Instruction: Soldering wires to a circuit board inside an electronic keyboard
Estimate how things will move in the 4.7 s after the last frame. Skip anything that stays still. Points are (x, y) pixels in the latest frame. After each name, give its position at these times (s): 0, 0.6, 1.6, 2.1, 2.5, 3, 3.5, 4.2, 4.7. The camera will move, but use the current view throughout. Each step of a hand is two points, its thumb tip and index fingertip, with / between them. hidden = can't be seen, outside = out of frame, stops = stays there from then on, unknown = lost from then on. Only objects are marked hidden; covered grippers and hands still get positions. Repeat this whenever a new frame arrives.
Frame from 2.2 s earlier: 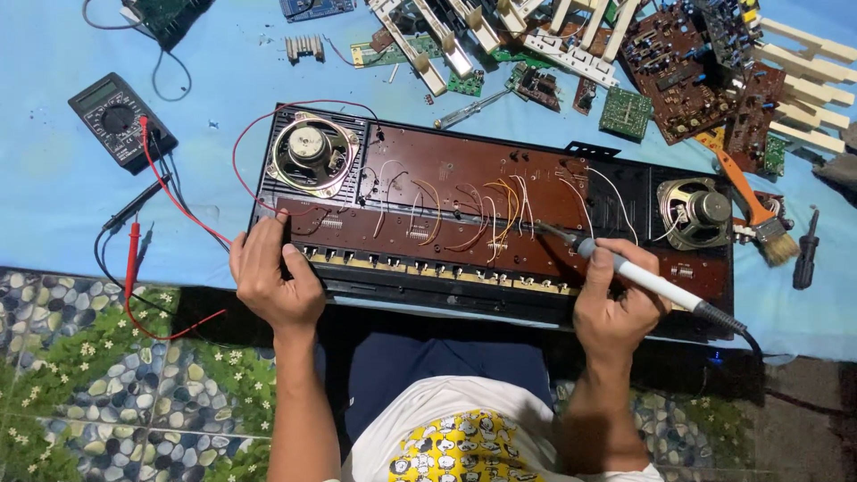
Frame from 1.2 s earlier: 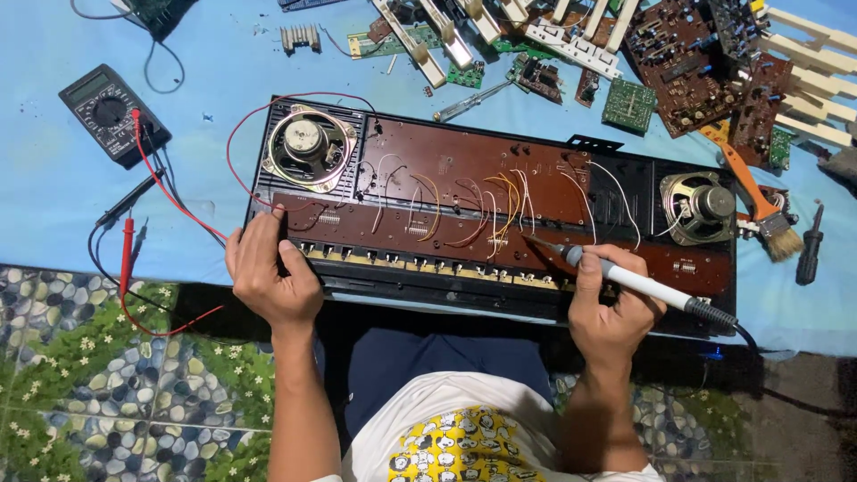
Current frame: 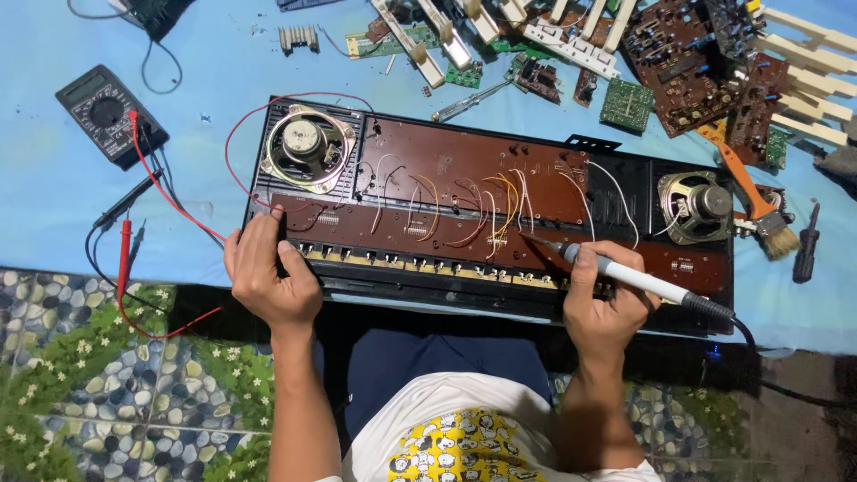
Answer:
white and grey soldering iron: (624, 273) (620, 276) (615, 273) stops
right hand: (586, 245)/(585, 247) (582, 244)/(582, 247) (574, 248)/(577, 247) stops

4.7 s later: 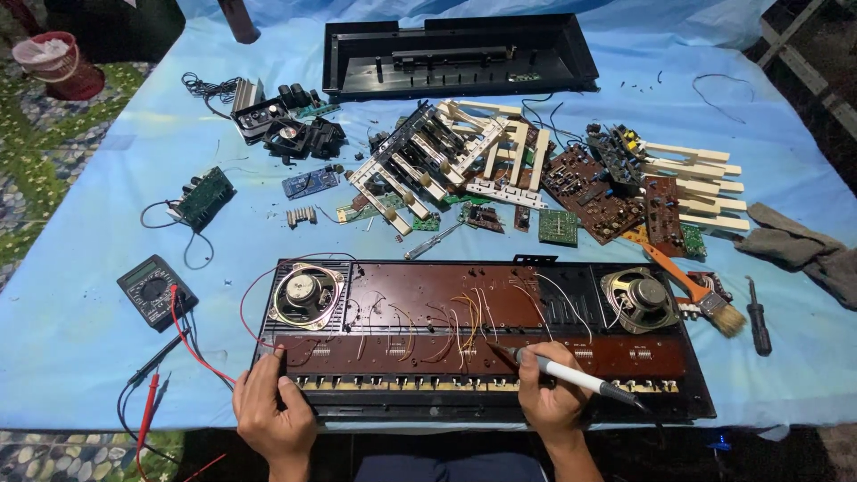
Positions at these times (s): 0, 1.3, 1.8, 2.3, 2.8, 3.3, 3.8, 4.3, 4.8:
white and grey soldering iron: (562, 371) (565, 371) (565, 370) (568, 371) (569, 370) (570, 371) (577, 377) (560, 314) (549, 315)
right hand: (524, 355)/(530, 352) (527, 354)/(533, 349) (527, 355)/(532, 350) (529, 354)/(535, 351) (529, 356)/(536, 350) (530, 355)/(534, 350) (538, 357)/(543, 351) (530, 305)/(538, 301) (519, 307)/(522, 300)

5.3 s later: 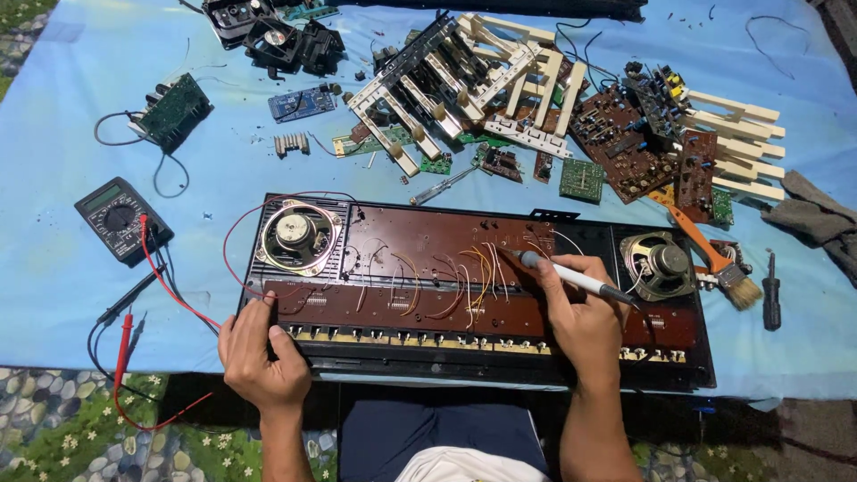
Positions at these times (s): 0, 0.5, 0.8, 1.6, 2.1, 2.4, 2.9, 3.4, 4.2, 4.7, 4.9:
right hand: (544, 265)/(553, 263) (541, 262)/(551, 261) (544, 262)/(555, 262) (567, 262)/(567, 254) stops

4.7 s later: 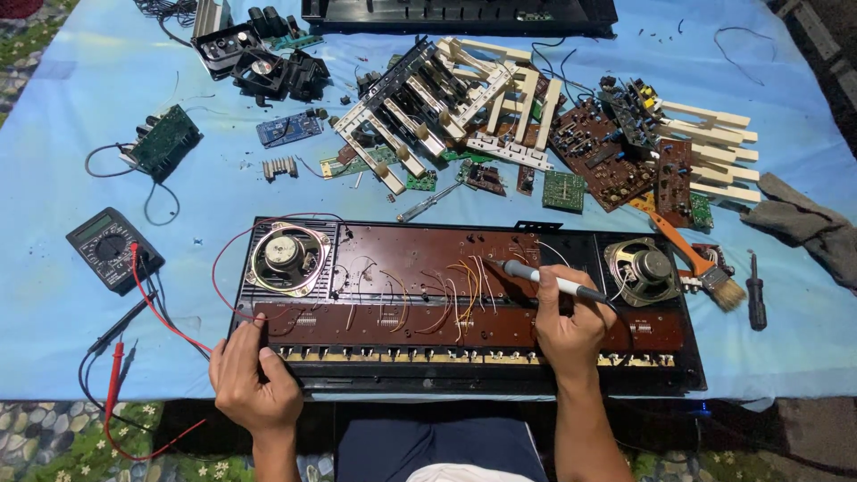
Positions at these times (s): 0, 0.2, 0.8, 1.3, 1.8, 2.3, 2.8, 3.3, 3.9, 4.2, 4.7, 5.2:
white and grey soldering iron: (553, 280) (553, 281) (552, 280) (551, 280) (551, 281) (553, 281) (552, 280) (571, 293) (587, 336) (587, 342) (586, 341) (582, 350)
right hand: (546, 274)/(545, 270) (546, 274)/(545, 270) (545, 274)/(543, 270) (543, 274)/(542, 270) (545, 273)/(545, 269) (545, 273)/(545, 270) (544, 274)/(545, 271) (575, 287)/(568, 281) (597, 329)/(588, 332) (595, 334)/(587, 336) (582, 332)/(585, 333) (559, 342)/(561, 324)

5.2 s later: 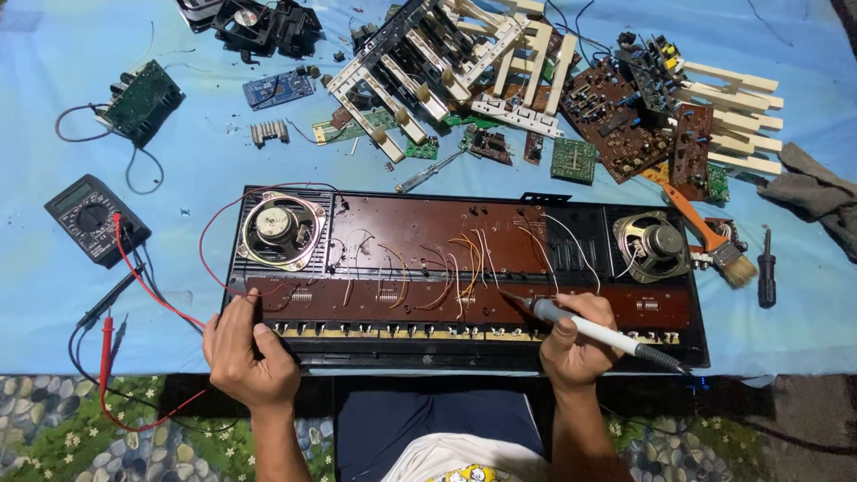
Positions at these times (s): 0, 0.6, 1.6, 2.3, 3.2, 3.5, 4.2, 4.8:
white and grey soldering iron: (588, 328) (584, 331) (583, 330) (582, 333) (593, 331) (591, 332) (571, 312) (572, 311)
right hand: (565, 320)/(566, 300) (560, 322)/(564, 303) (550, 316)/(571, 311) (552, 320)/(568, 314) (543, 309)/(555, 305) (544, 309)/(553, 302) (537, 297)/(550, 289) (538, 299)/(547, 290)

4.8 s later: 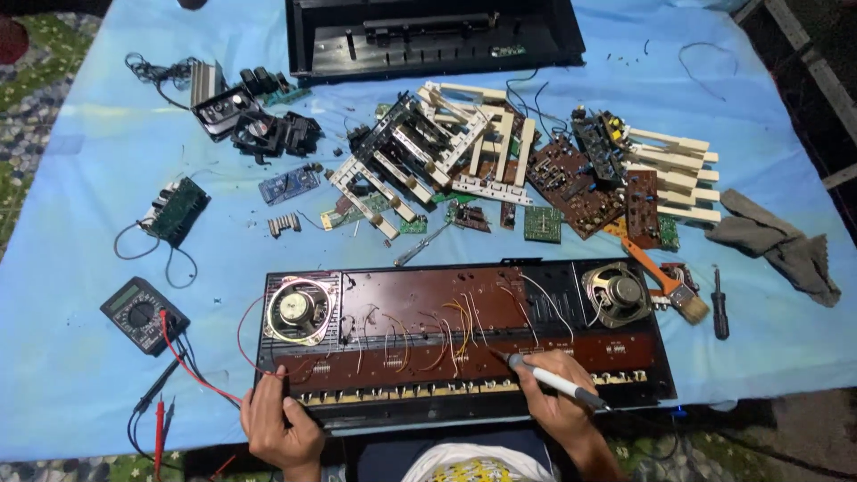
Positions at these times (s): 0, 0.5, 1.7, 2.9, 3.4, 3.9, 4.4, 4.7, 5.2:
white and grey soldering iron: (548, 378) (546, 381) (579, 300) (571, 299) stops
right hand: (519, 368)/(526, 360) (518, 371)/(524, 362) (566, 294)/(562, 287) (557, 294)/(553, 287) (554, 294)/(552, 288) (553, 292)/(550, 287) stops

